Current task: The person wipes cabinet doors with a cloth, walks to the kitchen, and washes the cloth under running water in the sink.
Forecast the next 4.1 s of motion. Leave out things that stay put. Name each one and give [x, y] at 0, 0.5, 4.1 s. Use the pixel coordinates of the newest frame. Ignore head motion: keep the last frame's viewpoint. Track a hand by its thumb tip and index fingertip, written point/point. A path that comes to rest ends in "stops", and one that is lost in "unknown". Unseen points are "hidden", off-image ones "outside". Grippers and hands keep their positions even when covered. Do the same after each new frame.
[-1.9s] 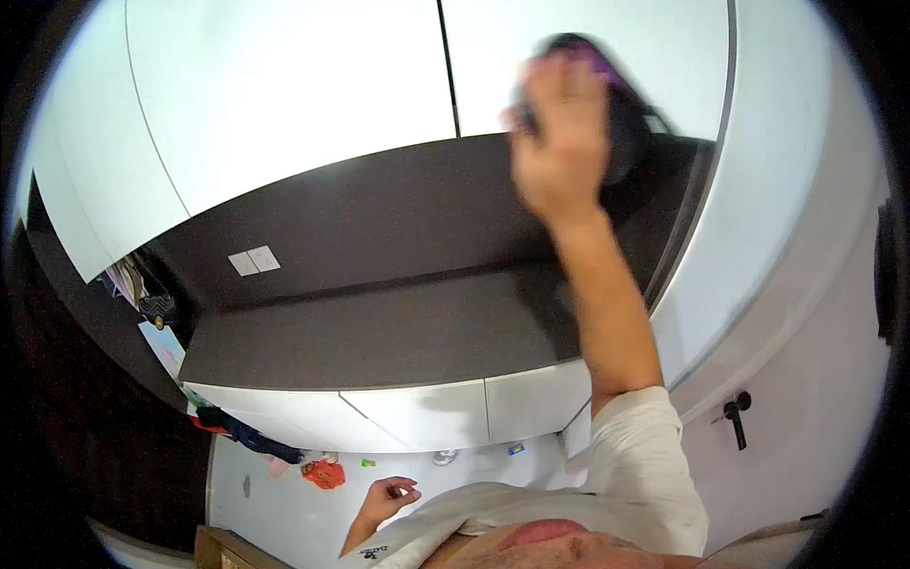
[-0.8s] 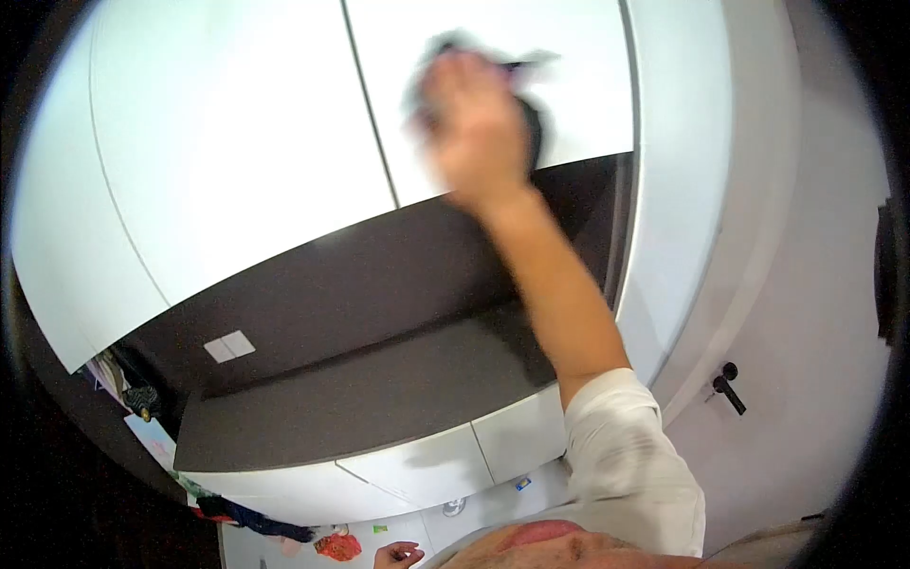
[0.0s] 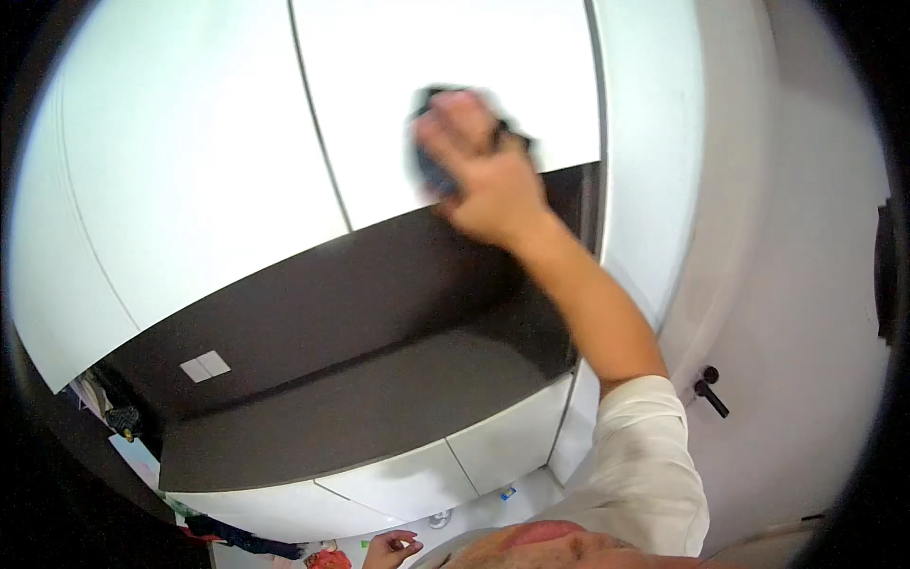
dark gray and purple cloth: [462, 139] [342, 158] hidden
right hand: [434, 183]/[426, 122] [308, 208]/[282, 147] unknown

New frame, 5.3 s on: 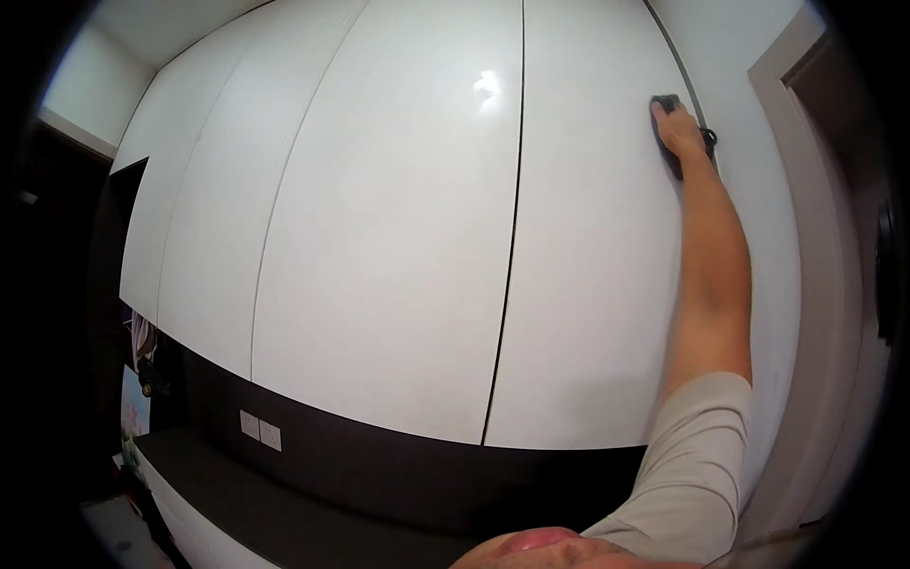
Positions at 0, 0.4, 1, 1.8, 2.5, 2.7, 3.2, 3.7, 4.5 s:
dark gray and purple cloth: hidden hidden [500, 173] [471, 387] [351, 402] [342, 390] [324, 414] [357, 421] [298, 400]

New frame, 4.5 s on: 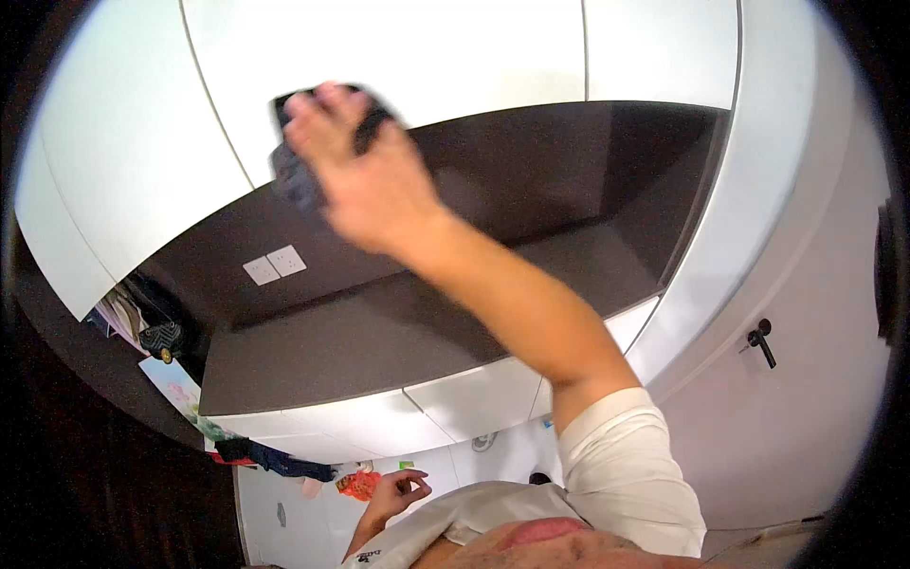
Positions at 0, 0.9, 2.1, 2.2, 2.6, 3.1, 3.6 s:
dark gray and purple cloth: [334, 145] [682, 81] [686, 116] [683, 109] [452, 145] [299, 168] [319, 92]
small thin metal tool: [407, 486] [438, 471] [446, 476] [443, 484] [451, 465] hidden hidden
left hand: [428, 492]/[426, 479] [461, 474]/[457, 462] [473, 475]/[465, 464] [470, 481]/[462, 471] [476, 469]/[470, 455] [407, 506]/[403, 496] [371, 510]/[369, 500]
right hand: [332, 177]/[306, 116] [679, 53]/[704, 42] [695, 89]/[712, 72] [688, 82]/[705, 66] [446, 143]/[441, 69] [285, 157]/[263, 85] [290, 65]/outside

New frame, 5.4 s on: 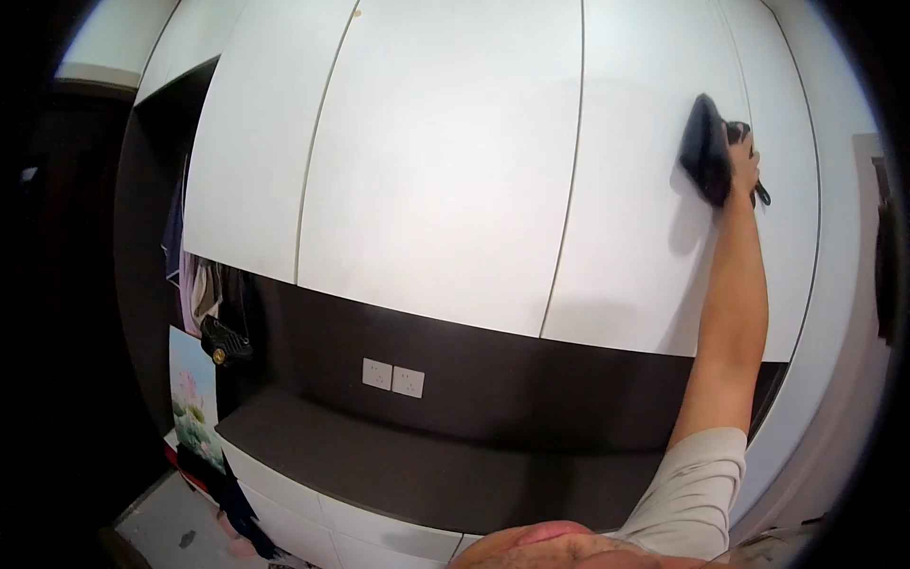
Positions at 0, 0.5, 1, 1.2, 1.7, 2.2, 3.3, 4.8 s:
dark gray and purple cloth: hidden hidden [579, 97] [542, 208] [453, 163] [459, 253] [324, 300] [544, 313]

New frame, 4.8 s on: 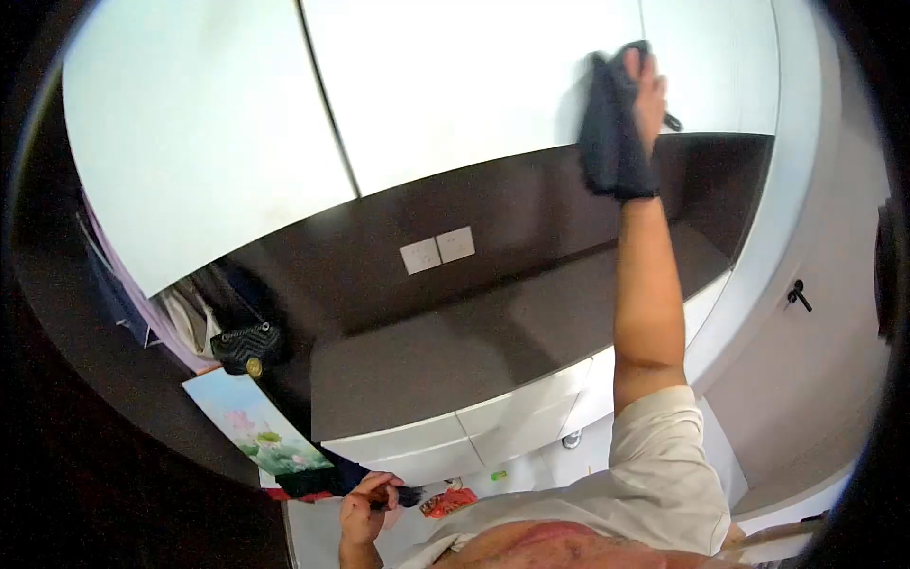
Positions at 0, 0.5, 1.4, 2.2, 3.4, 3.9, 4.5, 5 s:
dark gray and purple cloth: [617, 125] [446, 189] [585, 65] outside outside outside outside [283, 248]
small thin metal tool: [378, 502] [392, 493] hidden [364, 516] hidden hidden hidden hidden
left hand: [349, 498]/[390, 475] [366, 483]/[412, 464] [337, 478]/[373, 465] [336, 502]/[375, 488] [338, 486]/[372, 468] [348, 478]/[379, 465] [355, 510]/[362, 492] [421, 547]/[445, 518]
right hand: [592, 87]/[627, 52] [449, 191]/[416, 128] [563, 31]/[602, 1] outside outside outside outside [268, 250]/[216, 214]

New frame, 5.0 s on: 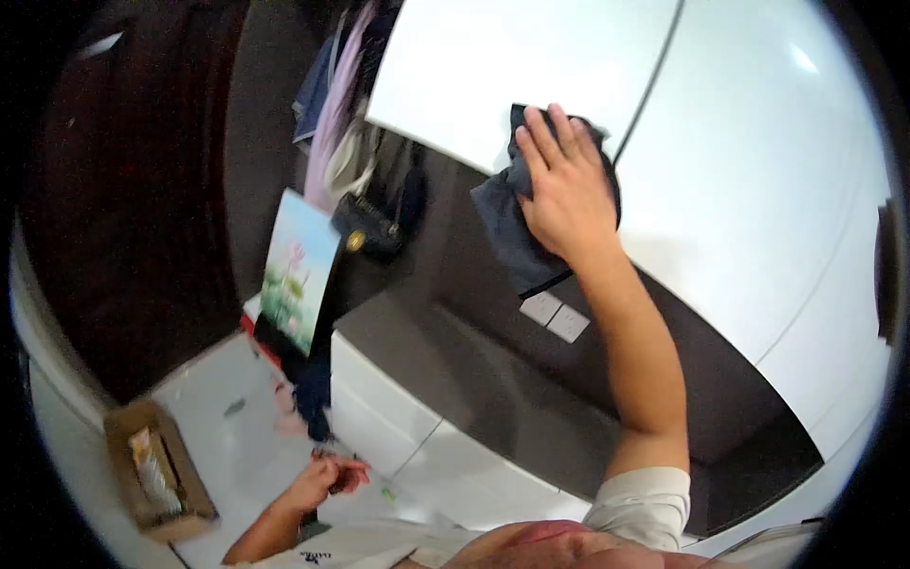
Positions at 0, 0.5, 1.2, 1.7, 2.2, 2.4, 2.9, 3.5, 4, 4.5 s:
dark gray and purple cloth: [540, 199] [305, 394] [213, 545] outside hidden hidden hidden hidden hidden hidden
small thin metal tool: hidden [222, 531] hidden hidden outside hidden hidden hidden hidden hidden
left hand: [332, 462]/[366, 468] [204, 502]/[241, 507] unknown
right hand: [528, 188]/[528, 132] [333, 349]/[291, 327] [183, 514]/[187, 533] unknown

